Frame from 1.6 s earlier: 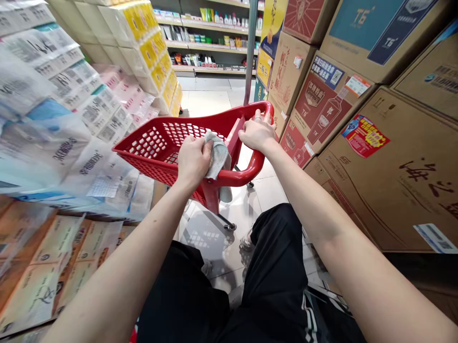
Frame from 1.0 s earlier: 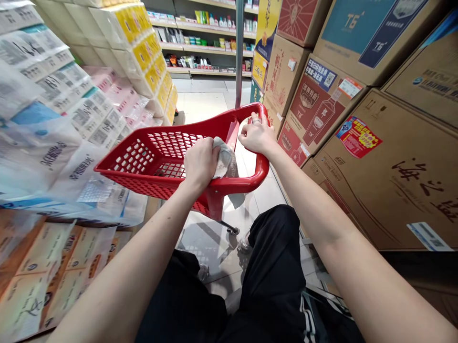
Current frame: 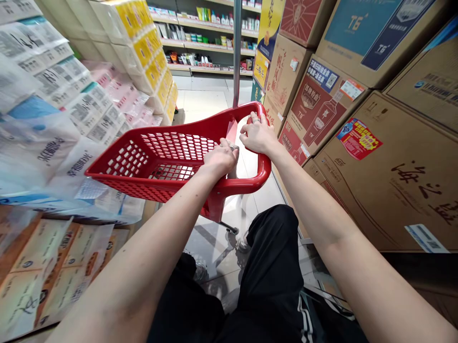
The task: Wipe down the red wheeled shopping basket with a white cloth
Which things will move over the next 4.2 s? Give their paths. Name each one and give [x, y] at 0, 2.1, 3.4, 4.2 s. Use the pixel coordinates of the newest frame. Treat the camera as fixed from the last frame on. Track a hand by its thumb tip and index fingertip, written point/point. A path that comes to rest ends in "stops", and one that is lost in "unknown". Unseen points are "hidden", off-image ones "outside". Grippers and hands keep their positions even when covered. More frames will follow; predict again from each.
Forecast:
white cloth: [233, 158] [238, 138] [235, 155] [238, 159]
left hand: [238, 150]/[225, 145] [240, 135]/[236, 120] [242, 139]/[243, 123] [239, 159]/[237, 143]

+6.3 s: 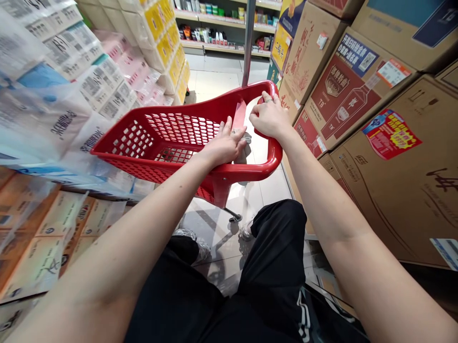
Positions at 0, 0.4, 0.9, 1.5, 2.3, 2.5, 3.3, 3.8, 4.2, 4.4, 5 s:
white cloth: [243, 149] [242, 142] [241, 152] [243, 141] [240, 140] [241, 140] [237, 147] [234, 143] [225, 151] [204, 147] [216, 164]
left hand: [248, 142]/[246, 127] [245, 142]/[239, 136] [240, 157]/[236, 155] [242, 134]/[236, 131] [237, 133]/[230, 130] [238, 132]/[230, 127] [234, 144]/[226, 139] [234, 141]/[228, 130] [220, 151]/[216, 151] [197, 143]/[200, 138] [211, 161]/[214, 160]

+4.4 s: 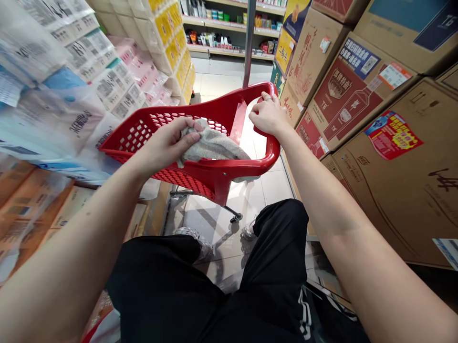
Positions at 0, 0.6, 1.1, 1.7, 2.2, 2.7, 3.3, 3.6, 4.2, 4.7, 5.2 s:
white cloth: [212, 145] [222, 161] [208, 158] [230, 159] [214, 158] [224, 157] [230, 151] [233, 150] [235, 149] [212, 154] [229, 154]
left hand: [205, 140]/[208, 136] [218, 157]/[221, 157] [192, 157]/[195, 164] [221, 171]/[222, 161] [199, 166]/[199, 164] [209, 164]/[209, 164] [216, 164]/[215, 162] [216, 164]/[217, 162] [221, 162]/[224, 163] [190, 163]/[191, 161] [216, 162]/[214, 161]
right hand: [250, 112]/[252, 115] [248, 111]/[253, 115] [250, 113]/[252, 114] [251, 112]/[254, 116] [252, 113]/[254, 115] [248, 128]/[252, 123] [253, 117]/[259, 111] [255, 118]/[261, 113] stops

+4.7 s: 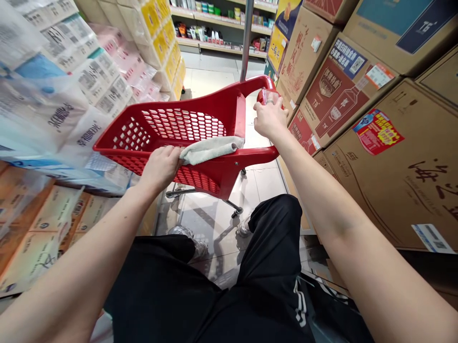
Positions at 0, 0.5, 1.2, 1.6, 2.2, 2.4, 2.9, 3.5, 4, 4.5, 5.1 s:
white cloth: [206, 151] [224, 150] [230, 150] [232, 150] [243, 148] [233, 147] [231, 148] [230, 146] [227, 148] [225, 147] [222, 144]
left hand: [184, 160]/[184, 157] [211, 157]/[209, 157] [220, 162]/[221, 151] [227, 162]/[225, 152] [240, 157]/[235, 148] [225, 160]/[225, 149] [226, 157]/[224, 151] [223, 145]/[220, 156] [224, 158]/[221, 153] [220, 158]/[220, 154] [215, 157]/[216, 149]
right hand: [253, 116]/[257, 108] [252, 116]/[256, 106] [257, 117]/[256, 107] [249, 117]/[255, 107] [251, 123]/[253, 113] [251, 121]/[252, 114] [242, 122]/[251, 115] [243, 119]/[252, 116] stops

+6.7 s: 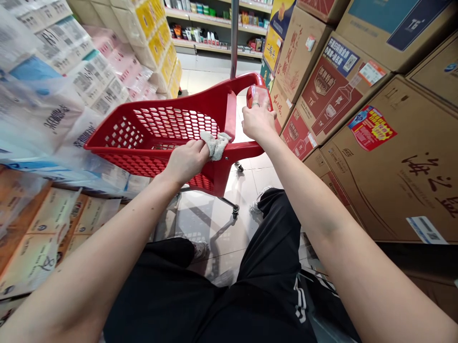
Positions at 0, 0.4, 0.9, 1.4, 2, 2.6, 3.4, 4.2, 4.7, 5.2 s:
white cloth: [215, 145] [211, 143] [209, 144] [211, 143] [209, 145] [209, 142] [195, 146] [199, 147] [207, 145] [199, 147]
left hand: [210, 155]/[211, 149] [199, 157]/[209, 148] [207, 159]/[208, 147] [205, 158]/[210, 148] [204, 164]/[206, 152] [207, 159]/[208, 155] [198, 159]/[199, 157] [202, 152]/[202, 144] [209, 150]/[206, 146] [201, 150]/[206, 142]
right hand: [236, 119]/[243, 110] [234, 119]/[244, 113] [234, 118]/[243, 112] [236, 118]/[243, 113] [235, 118]/[242, 112] [240, 115]/[243, 109] [234, 118]/[242, 110] [235, 117]/[241, 111] [238, 119]/[241, 117] [226, 135]/[227, 137]

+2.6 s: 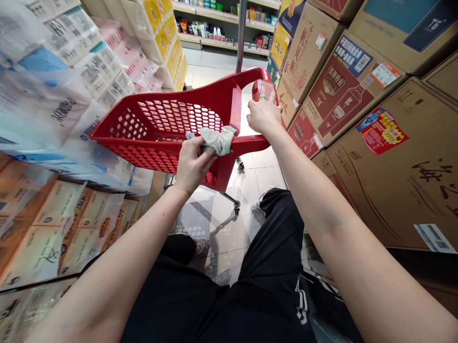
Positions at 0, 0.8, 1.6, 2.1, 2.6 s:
white cloth: [216, 140] [202, 143] [206, 144] [213, 143] [206, 144]
left hand: [214, 156]/[215, 153] [205, 156]/[205, 155] [209, 150]/[209, 141] [216, 147]/[212, 143] [209, 148]/[213, 139]
right hand: [249, 113]/[251, 107] [242, 116]/[250, 108] [243, 115]/[249, 109] [247, 118]/[249, 115] [235, 134]/[235, 136]

